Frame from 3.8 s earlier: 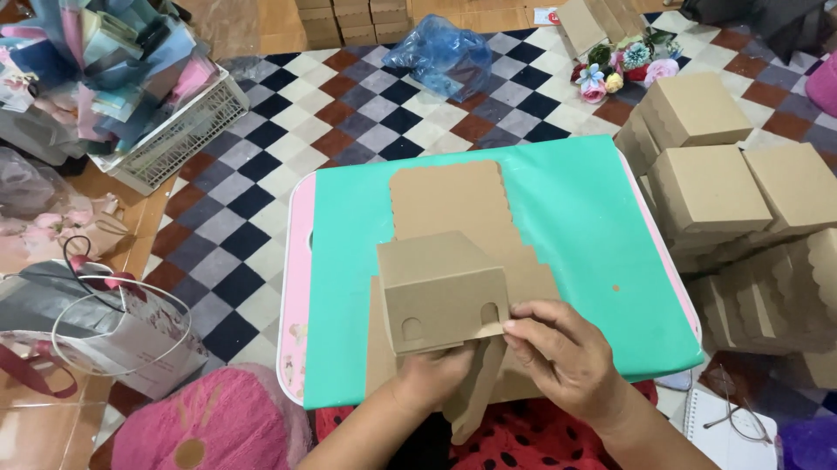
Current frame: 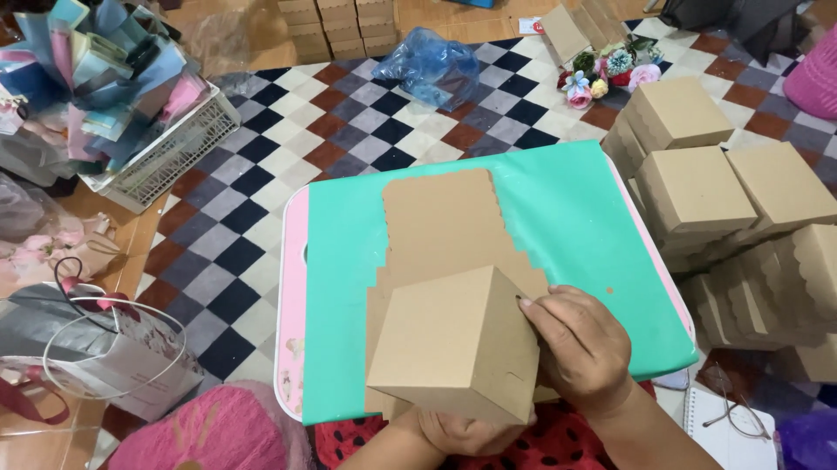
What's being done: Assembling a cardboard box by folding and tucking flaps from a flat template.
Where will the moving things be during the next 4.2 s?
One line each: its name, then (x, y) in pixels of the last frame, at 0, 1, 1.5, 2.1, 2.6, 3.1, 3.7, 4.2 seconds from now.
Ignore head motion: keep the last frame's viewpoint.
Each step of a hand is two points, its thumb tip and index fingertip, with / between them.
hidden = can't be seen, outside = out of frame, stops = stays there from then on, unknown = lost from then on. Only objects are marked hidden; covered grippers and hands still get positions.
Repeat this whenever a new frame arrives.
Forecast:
brown cardboard box with scalloped lid: (455, 346) (445, 316) (471, 283) (483, 318) (468, 313) (476, 336) (480, 345) (490, 333)
right hand: (533, 318)/(527, 305) (543, 384)/(531, 317) (599, 293)/(615, 266) (561, 304)/(637, 282) (540, 292)/(535, 286) (540, 309)/(520, 298) (548, 354)/(544, 291) (508, 412)/(512, 383)

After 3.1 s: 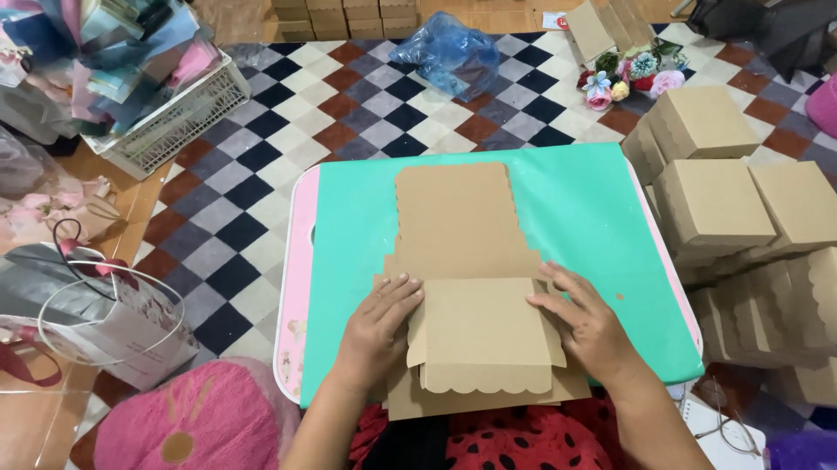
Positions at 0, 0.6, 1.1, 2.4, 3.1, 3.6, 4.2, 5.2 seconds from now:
brown cardboard box with scalloped lid: (484, 333) (490, 342) (506, 332) (545, 305) (507, 275) (504, 290) (515, 299) (514, 298)
left hand: (403, 308)/(420, 294) (415, 374)/(435, 349) (437, 309)/(443, 298) (487, 334)/(493, 300) (458, 340)/(447, 338) (473, 344)/(474, 344) (488, 364)/(476, 375) (487, 376)/(473, 386)
right hand: (550, 311)/(531, 298) (556, 357)/(559, 293) (515, 413)/(521, 383) (495, 372)/(511, 340) (497, 333)/(490, 321) (503, 365)/(505, 369) (518, 384)/(513, 387) (492, 393)/(497, 400)

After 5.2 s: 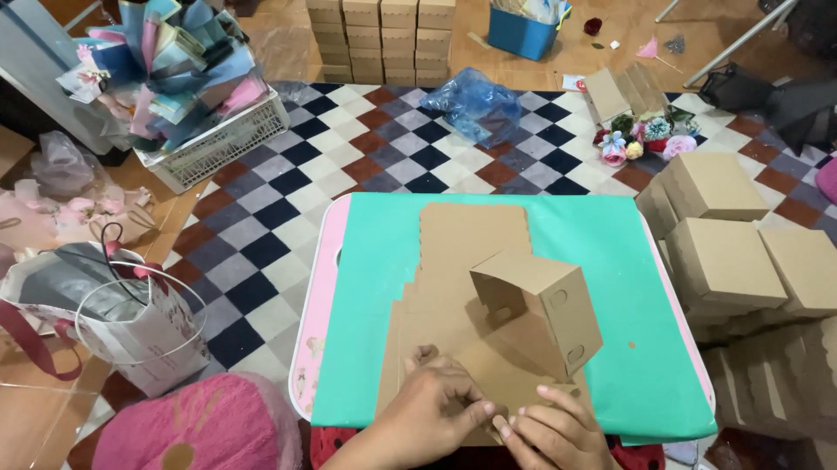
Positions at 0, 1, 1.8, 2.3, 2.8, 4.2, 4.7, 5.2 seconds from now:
brown cardboard box with scalloped lid: (526, 333) (525, 339) (527, 339) (532, 336) (535, 331) (543, 317) (622, 330) (632, 338)
left hand: (495, 408)/(480, 417) (497, 412)/(477, 420) (498, 418)/(484, 422) (505, 416)/(495, 424) (502, 417)/(493, 424) (516, 398)/(509, 410) unknown
right hand: (499, 425)/(504, 432) (495, 426)/(504, 436) (502, 428)/(498, 423) (511, 432)/(506, 425) (511, 426)/(507, 422) (550, 427)/(537, 413) (613, 436)/(598, 426) (629, 437)/(611, 418)

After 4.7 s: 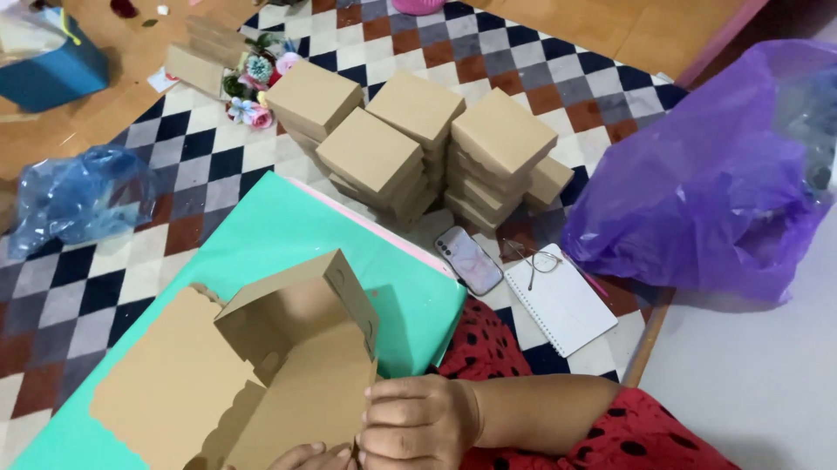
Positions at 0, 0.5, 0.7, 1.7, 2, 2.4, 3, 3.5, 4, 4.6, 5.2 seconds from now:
brown cardboard box with scalloped lid: (301, 359) (312, 356) (309, 349) (224, 455) (235, 452) (233, 457) (260, 451) (266, 441) (273, 431) (289, 419) (308, 408)
right hand: (368, 459)/(362, 453) (378, 442)/(364, 432) (376, 451)/(368, 447) outside outside outside outside outside outside outside outside

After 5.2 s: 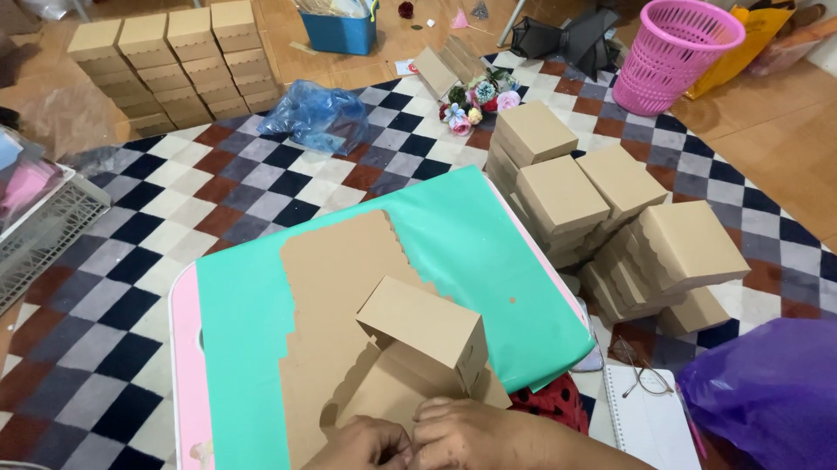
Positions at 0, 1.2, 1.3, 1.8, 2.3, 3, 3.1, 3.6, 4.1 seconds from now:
brown cardboard box with scalloped lid: (416, 355) (410, 340) (409, 345) (414, 326) (429, 329) (407, 392) (380, 378) (331, 364) (341, 361)
left hand: (406, 456)/(398, 466) (415, 437)/(409, 434) (427, 433)/(412, 407) (427, 421)/(418, 401) (436, 424)/(417, 369) (363, 419)/(325, 369) (349, 420)/(288, 384) (403, 390)/(363, 349) (386, 390)/(381, 399)
right hand: outside (428, 437)/(434, 444) (433, 420)/(435, 416) (447, 402)/(439, 393) (452, 402)/(447, 400) (497, 336)/(499, 285) (533, 309)/(567, 249) (425, 403)/(420, 343) (418, 381)/(401, 358)

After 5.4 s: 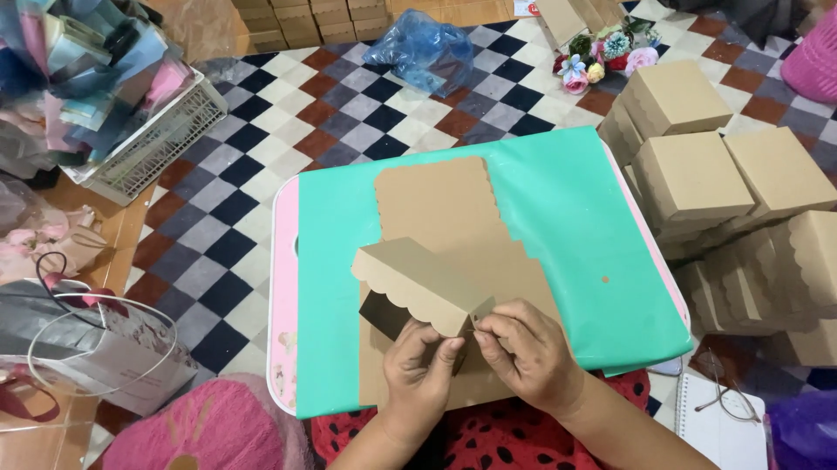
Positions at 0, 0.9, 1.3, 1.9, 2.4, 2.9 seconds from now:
brown cardboard box with scalloped lid: (418, 298) (417, 300) (414, 305) (406, 317) stops
left hand: (457, 338)/(450, 350) (461, 341)/(455, 346) (463, 344)/(459, 351) (464, 353)/(456, 355) stops
right hand: (484, 335)/(484, 328) (481, 343)/(489, 333) (484, 343)/(489, 341) (481, 351)/(487, 346) (484, 350)/(487, 351) (479, 352)/(479, 346)

